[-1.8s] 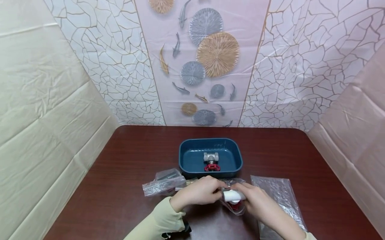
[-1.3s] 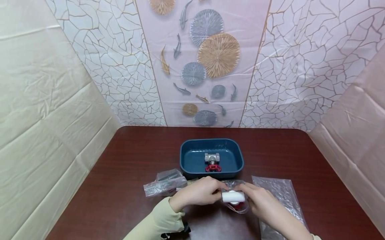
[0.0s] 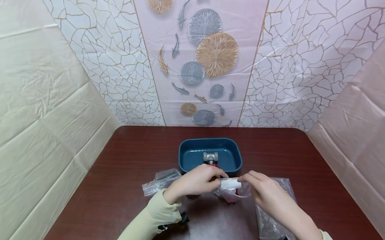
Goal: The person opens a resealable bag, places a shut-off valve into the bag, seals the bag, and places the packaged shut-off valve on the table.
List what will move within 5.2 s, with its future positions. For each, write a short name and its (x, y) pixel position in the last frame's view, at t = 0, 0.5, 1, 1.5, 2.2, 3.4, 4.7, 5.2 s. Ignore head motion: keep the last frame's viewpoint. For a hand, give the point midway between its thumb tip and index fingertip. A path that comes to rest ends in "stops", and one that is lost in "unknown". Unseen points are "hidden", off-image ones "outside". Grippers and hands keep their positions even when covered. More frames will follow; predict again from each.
small clear resealable bag: (232, 191) (232, 193) (232, 195) (232, 195) (231, 195) (230, 196) (251, 196) (250, 198)
left hand: (228, 179) (227, 179) (227, 183) (228, 180) (223, 188) (220, 188) (251, 193) (250, 195)
right hand: (248, 182) (248, 183) (246, 187) (247, 199) (254, 193) (254, 195) (254, 197) (255, 199)

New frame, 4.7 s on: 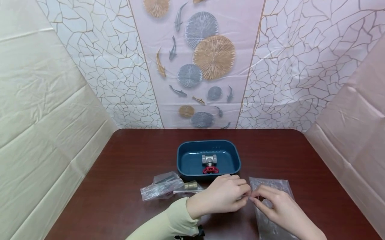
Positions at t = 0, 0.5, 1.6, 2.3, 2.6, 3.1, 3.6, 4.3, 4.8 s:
white plastic valve with red handle: hidden hidden (238, 198) (231, 199) (231, 199) (231, 199) (232, 198) (231, 189) (229, 188)
small clear resealable bag: (250, 198) (250, 201) (242, 199) (234, 201) (233, 201) (233, 202) (233, 203) (232, 194) (231, 191)
left hand: (250, 196) (248, 197) (236, 193) (218, 189) (216, 190) (215, 193) (223, 196) (222, 186) (226, 183)
right hand: (253, 199) (254, 201) (255, 201) (259, 201) (258, 200) (253, 200) (242, 207) (239, 195) (253, 192)

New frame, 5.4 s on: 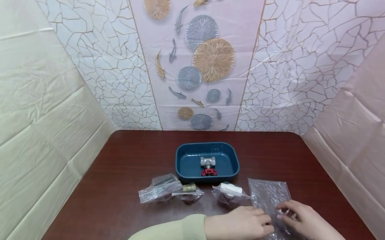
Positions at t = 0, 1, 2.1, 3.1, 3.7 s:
larger clear resealable bag: (272, 205) (280, 209) (287, 208) (275, 194) (253, 169)
left hand: (271, 233) (271, 235) (277, 200) (259, 211) (234, 181)
right hand: (280, 212) (284, 232) (280, 194) (281, 167) (259, 145)

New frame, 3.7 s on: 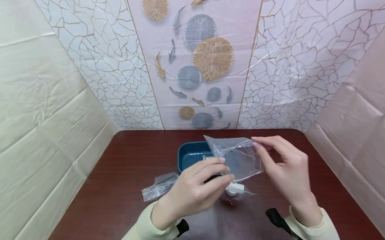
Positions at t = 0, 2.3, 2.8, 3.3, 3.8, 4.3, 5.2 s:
larger clear resealable bag: (236, 157) (191, 158) (192, 158) stops
steel valve with red handwheel: hidden hidden (213, 165) (212, 162) (212, 162) (214, 165) (221, 137)
left hand: (234, 178) (183, 148) stops

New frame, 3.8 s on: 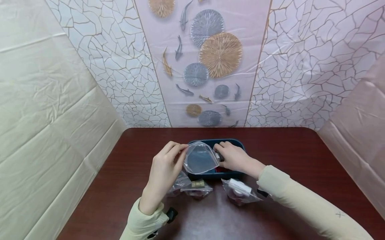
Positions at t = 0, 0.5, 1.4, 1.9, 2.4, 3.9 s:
larger clear resealable bag: (200, 158) (200, 158) (201, 159) (203, 159) (215, 161) (271, 185)
steel valve with red handwheel: (219, 161) (221, 164) (228, 136) (221, 142) (226, 152) (275, 178)
left hand: (191, 148) (191, 149) (191, 149) (196, 148) (211, 146) (272, 167)
right hand: (220, 158) (223, 163) (231, 137) (226, 143) (231, 152) (281, 179)

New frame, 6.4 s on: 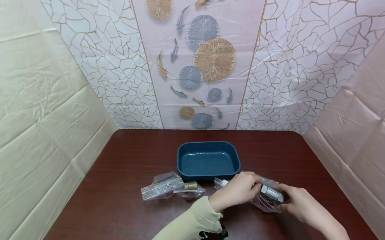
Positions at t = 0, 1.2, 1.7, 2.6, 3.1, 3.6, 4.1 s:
larger clear resealable bag: (266, 198) (275, 201) (277, 201) (275, 197) stops
steel valve with red handwheel: (271, 195) (276, 199) (278, 199) (277, 196) stops
right hand: (278, 196) (291, 198) (294, 195) (294, 192) (295, 192) (298, 201) (304, 207)

